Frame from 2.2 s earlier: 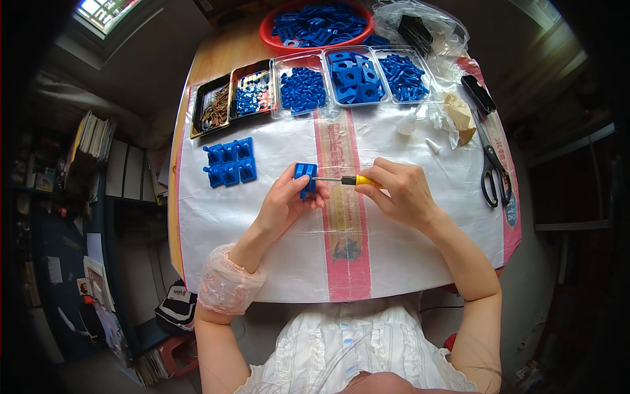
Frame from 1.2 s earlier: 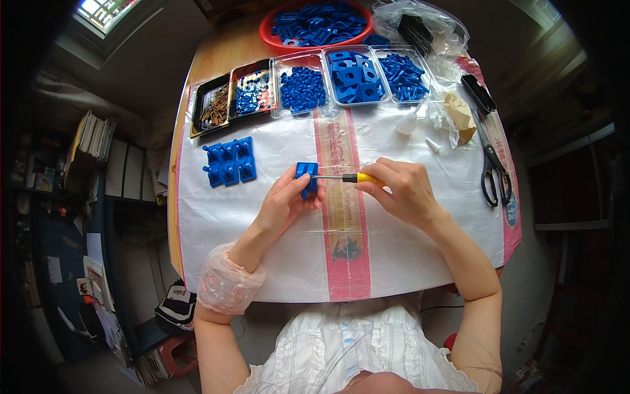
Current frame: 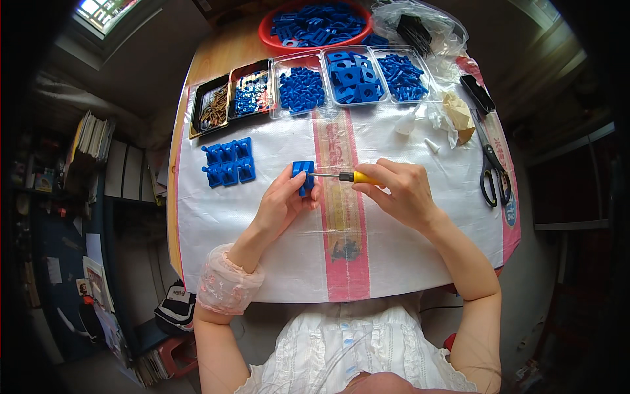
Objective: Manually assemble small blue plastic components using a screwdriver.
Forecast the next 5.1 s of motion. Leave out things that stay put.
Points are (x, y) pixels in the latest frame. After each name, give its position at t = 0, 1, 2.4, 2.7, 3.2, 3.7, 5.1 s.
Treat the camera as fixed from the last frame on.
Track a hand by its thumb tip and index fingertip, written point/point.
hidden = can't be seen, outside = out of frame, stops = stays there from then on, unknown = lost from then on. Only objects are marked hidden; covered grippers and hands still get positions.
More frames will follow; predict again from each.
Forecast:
right hand: (357, 188)/(362, 172) (358, 186)/(366, 171) (361, 181)/(366, 170) (363, 183)/(365, 171) (360, 186)/(364, 174) (362, 182)/(364, 170) (357, 188)/(372, 181)

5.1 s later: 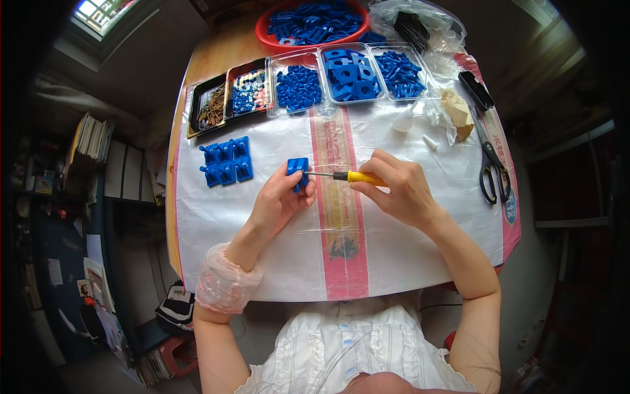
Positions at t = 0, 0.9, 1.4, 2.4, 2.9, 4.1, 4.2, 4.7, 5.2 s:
yellow-handled screwdriver: (352, 176) (353, 175) (353, 176) (354, 173) (356, 171) (358, 193) (358, 192) (356, 178) (357, 175)
right hand: (355, 186)/(370, 178) (356, 182)/(367, 176) (359, 183)/(362, 174) (360, 181)/(364, 172) (359, 181)/(364, 171) (365, 199)/(370, 192) (365, 197)/(370, 189) (363, 187)/(366, 178) (361, 181)/(366, 174)

